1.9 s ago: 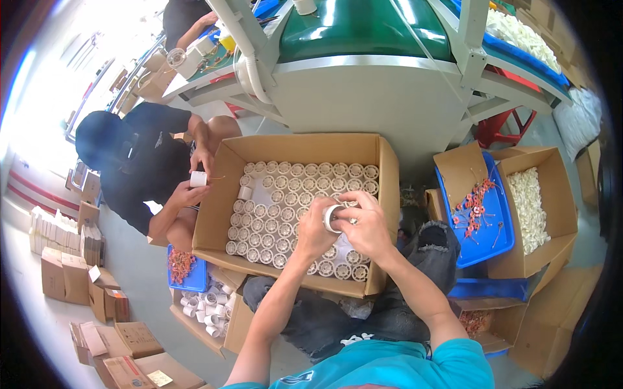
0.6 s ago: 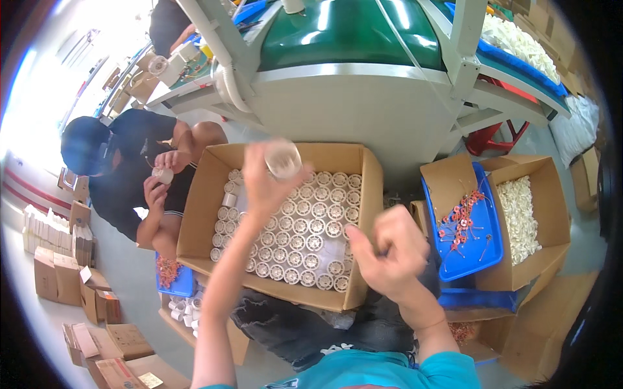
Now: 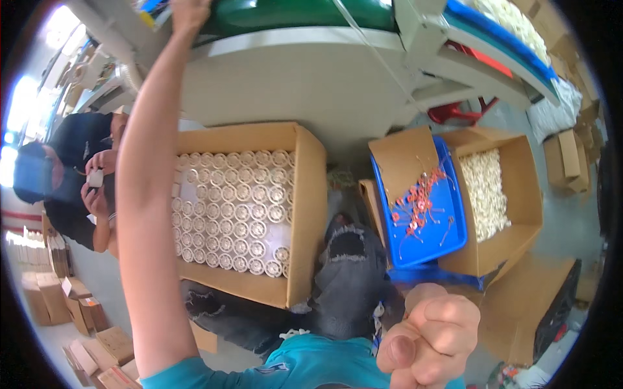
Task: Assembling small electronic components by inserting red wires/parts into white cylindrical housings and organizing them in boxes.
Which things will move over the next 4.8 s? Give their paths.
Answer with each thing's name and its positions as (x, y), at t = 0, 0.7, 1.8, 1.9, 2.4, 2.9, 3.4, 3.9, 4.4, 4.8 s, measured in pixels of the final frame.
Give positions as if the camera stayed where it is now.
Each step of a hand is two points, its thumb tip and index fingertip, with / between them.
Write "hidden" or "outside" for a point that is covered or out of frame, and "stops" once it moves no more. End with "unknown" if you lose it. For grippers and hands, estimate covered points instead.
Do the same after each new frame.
white cylindrical housing: hidden (280, 228) (247, 320) (251, 329) (239, 329) (253, 301) (259, 302) (264, 302) (270, 302) (273, 303)
red component with wires: hidden hidden (293, 334) (280, 343) (261, 319) (247, 328) (252, 316) hidden hidden hidden
left hand: outside (287, 255)/(287, 233) (261, 352)/(249, 330) (262, 361)/(254, 343) (239, 357)/(230, 330) (258, 310)/(232, 302) (261, 309)/(237, 299) (267, 310)/(248, 298) (272, 310)/(256, 298) (275, 313)/(262, 300)
right hand: (382, 310)/(400, 335) (452, 218)/(454, 212) (304, 341)/(295, 329) (288, 348)/(278, 336) (268, 320)/(259, 313) (257, 327)/(246, 325) (258, 318)/(249, 312) (254, 318)/(247, 312) (261, 314)/(252, 310) (265, 314)/(253, 311)

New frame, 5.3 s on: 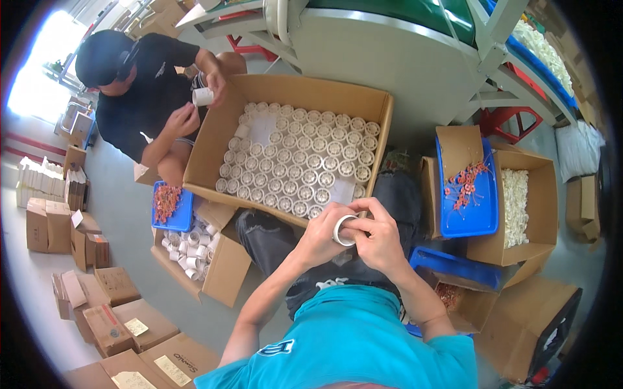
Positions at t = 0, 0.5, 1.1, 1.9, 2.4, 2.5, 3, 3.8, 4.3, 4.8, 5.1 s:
white cylindrical housing: (347, 230) outside outside outside hidden hidden hidden hidden hidden hidden hidden
white cylindrical housing: hidden hidden hidden (343, 165) (347, 167) (361, 189) (394, 268) (369, 229) (377, 231) (397, 236) (395, 238)
red component with wires: hidden hidden hidden (496, 201) (486, 199) (470, 201) (419, 231) (422, 238) (417, 235) hidden hidden
left hand: (354, 236)/(352, 211) outside (359, 6)/outside (349, 174)/(350, 167) (356, 185)/(344, 161) (380, 211)/(368, 181) (399, 277)/(397, 252) (380, 223)/(365, 211) (382, 224)/(372, 211) (395, 234)/(395, 217) (397, 235)/(398, 221)
right hand: (350, 230)/(344, 223) (454, 211)/(460, 200) (480, 186)/(484, 183) (495, 199)/(498, 191) (485, 203)/(487, 193) (473, 207)/(473, 195) (421, 233)/(418, 222) (423, 244)/(425, 232) (420, 242)/(421, 230) (398, 241)/(398, 231) (393, 242)/(392, 233)

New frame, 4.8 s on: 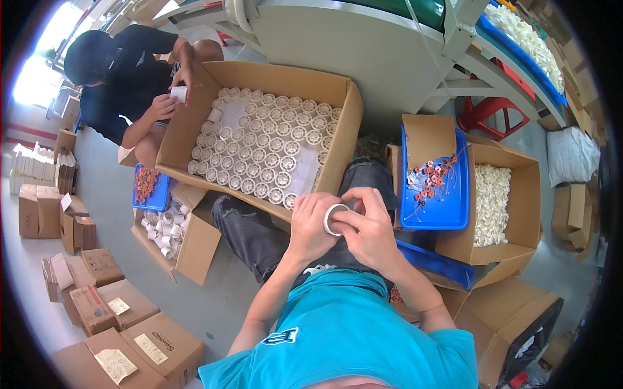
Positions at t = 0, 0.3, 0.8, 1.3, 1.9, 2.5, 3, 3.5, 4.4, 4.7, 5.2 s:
white cylindrical housing: (337, 220) (335, 222) (339, 221) (348, 216) (337, 156) outside outside stops
white cylindrical housing: hidden hidden hidden hidden hidden hidden hidden hidden (293, 171) (295, 160) (309, 181)
left hand: (342, 219)/(338, 201) (343, 220)/(341, 205) (348, 219)/(345, 203) (354, 214)/(351, 196) (341, 160)/(333, 135) outside (304, 143)/(297, 130) (296, 167)/(301, 159) (294, 180)/(288, 163) (285, 170)/(288, 155) (325, 197)/(318, 172)
right hand: (339, 226)/(337, 214) (335, 227)/(334, 217) (339, 225)/(335, 215) (346, 220)/(344, 206) (373, 194)/(377, 173) (426, 200)/(434, 189) (434, 199)/(437, 189) (440, 196)/(449, 189) (430, 220)/(436, 208) (430, 221)/(436, 210) (441, 207)/(448, 198)

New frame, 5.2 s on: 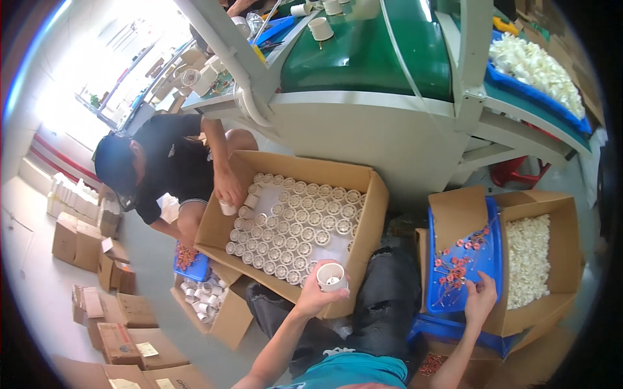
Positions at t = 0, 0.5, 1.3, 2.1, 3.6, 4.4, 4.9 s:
white cylindrical housing: (331, 278) (358, 333) (199, 30) (181, 109) (321, 316) (338, 325) (341, 328)
red component with wires: (476, 284) (385, 319) (416, 307) (397, 281) (348, 335) hidden hidden
left hand: (345, 294)/(340, 269) (368, 347)/(373, 324) (193, 23)/(211, 17) (177, 106)/(193, 95) (335, 316)/(322, 301) (349, 325)/(341, 306) (356, 329)/(350, 312)
right hand: (471, 284)/(478, 274) (383, 326)/(382, 314) (419, 307)/(421, 300) (400, 289)/(402, 278) (353, 338)/(350, 332) (341, 330)/(338, 322) (345, 333)/(343, 324)

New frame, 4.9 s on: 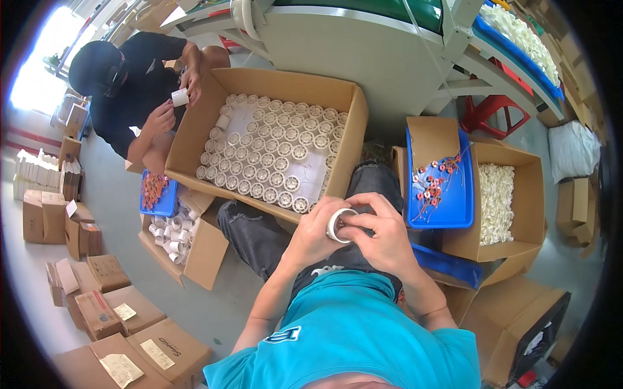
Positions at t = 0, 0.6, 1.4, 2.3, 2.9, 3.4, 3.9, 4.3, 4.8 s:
white cylindrical housing: (342, 226) (348, 229) (329, 134) outside outside hidden hidden hidden hidden
white cylindrical housing: hidden hidden hidden hidden hidden (331, 157) (319, 214) (324, 233) (320, 216)
red component with wires: hidden hidden hidden hidden (462, 213) (461, 208) (381, 196) (356, 215) (372, 204)
left hand: (353, 230)/(350, 206) (355, 235)/(356, 209) (341, 148)/(334, 115) (325, 8)/outside (333, 178)/(338, 156) (328, 169)/(330, 149) (336, 234)/(333, 201) (336, 250)/(337, 226) (332, 217)/(324, 200)
right hand: (347, 231)/(345, 220) (350, 231)/(345, 222) (399, 191)/(403, 176) (439, 208)/(443, 209) (460, 215)/(468, 207) (460, 208)/(464, 204) (383, 204)/(386, 191) (362, 220)/(356, 211) (374, 210)/(374, 198)

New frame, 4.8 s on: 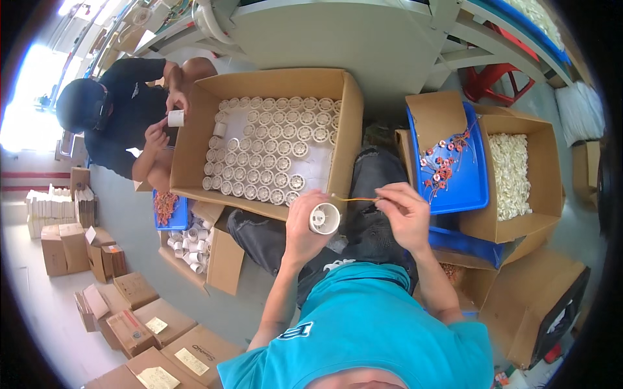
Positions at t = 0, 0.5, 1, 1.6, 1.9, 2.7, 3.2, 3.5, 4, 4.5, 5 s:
white cylindrical housing: (324, 219) (320, 216) (333, 218) (344, 216) (346, 217) (349, 218) (357, 210) (357, 170) outside outside outside
red component with wires: (376, 200) (361, 224) (348, 220) hidden hidden hidden hidden hidden hidden hidden hidden
left hand: (337, 218)/(325, 202) (333, 209)/(314, 196) (342, 213)/(330, 198) (352, 212)/(345, 197) (354, 213)/(348, 197) (360, 208)/(353, 194) (365, 205)/(364, 188) (367, 176)/(356, 150) outside (311, 54)/(299, 41) (322, 143)/(322, 127)
right hand: (379, 206)/(377, 195) (364, 229)/(362, 217) (349, 229)/(351, 216) (341, 222)/(341, 211) (348, 222)/(344, 211) (355, 218)/(351, 209) (360, 210)/(357, 202) (393, 187)/(395, 170) (449, 197)/(457, 187) (446, 185)/(450, 178) (446, 182)/(452, 171)

